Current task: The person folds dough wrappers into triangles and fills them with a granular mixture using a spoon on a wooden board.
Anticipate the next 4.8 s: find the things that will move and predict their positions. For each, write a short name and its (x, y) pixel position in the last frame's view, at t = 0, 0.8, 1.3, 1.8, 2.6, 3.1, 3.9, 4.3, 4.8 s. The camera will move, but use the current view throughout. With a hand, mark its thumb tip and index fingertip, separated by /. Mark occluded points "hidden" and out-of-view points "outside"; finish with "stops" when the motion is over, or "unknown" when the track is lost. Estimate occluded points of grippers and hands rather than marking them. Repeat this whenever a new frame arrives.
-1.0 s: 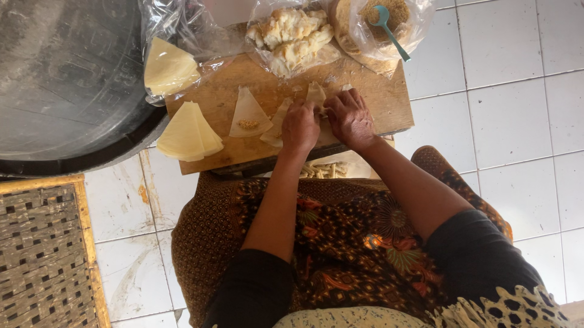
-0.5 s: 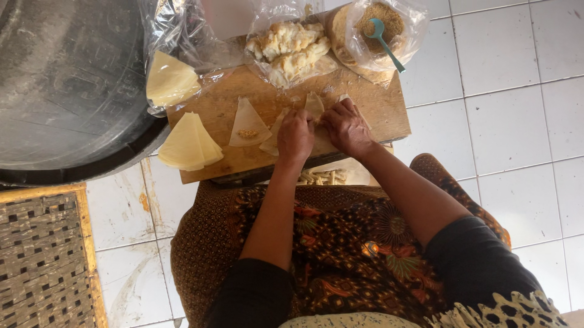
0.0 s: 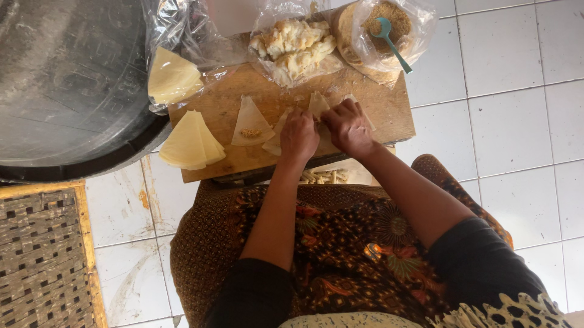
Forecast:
triangular dough wrapper with filling: (318, 109) (318, 112) (317, 105) (318, 106) (318, 94) hidden hidden hidden hidden
triangular dough wrapper with filling: (358, 108) (358, 108) (358, 108) (358, 108) (358, 108) (358, 108) (378, 124) stops
left hand: (310, 122)/(310, 120) (310, 124)/(312, 119) (306, 131)/(313, 103) (312, 124)/(309, 96) (299, 110)/(299, 100) (319, 115)/(319, 116) (340, 126)/(335, 125) (341, 117)/(339, 115) (341, 128)/(340, 116)
right hand: (323, 116)/(323, 117) (324, 113)/(327, 116) (318, 139)/(320, 109) (321, 125)/(323, 101) (318, 98)/(322, 87) (338, 173)/(340, 169) (361, 124)/(363, 125) (361, 123)/(357, 118) (362, 130)/(354, 124)

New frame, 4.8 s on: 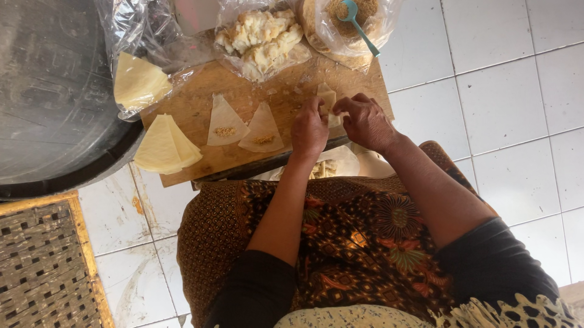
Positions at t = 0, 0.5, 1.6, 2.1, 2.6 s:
left hand: (325, 117)/(322, 105) (328, 123)/(326, 115) (331, 120)/(324, 121) (327, 123)/(326, 117) (330, 115)/(330, 113)
right hand: (345, 118)/(336, 112) (336, 114)/(337, 112) (336, 118)/(340, 115) (332, 109)/(331, 113) (348, 120)/(339, 110)

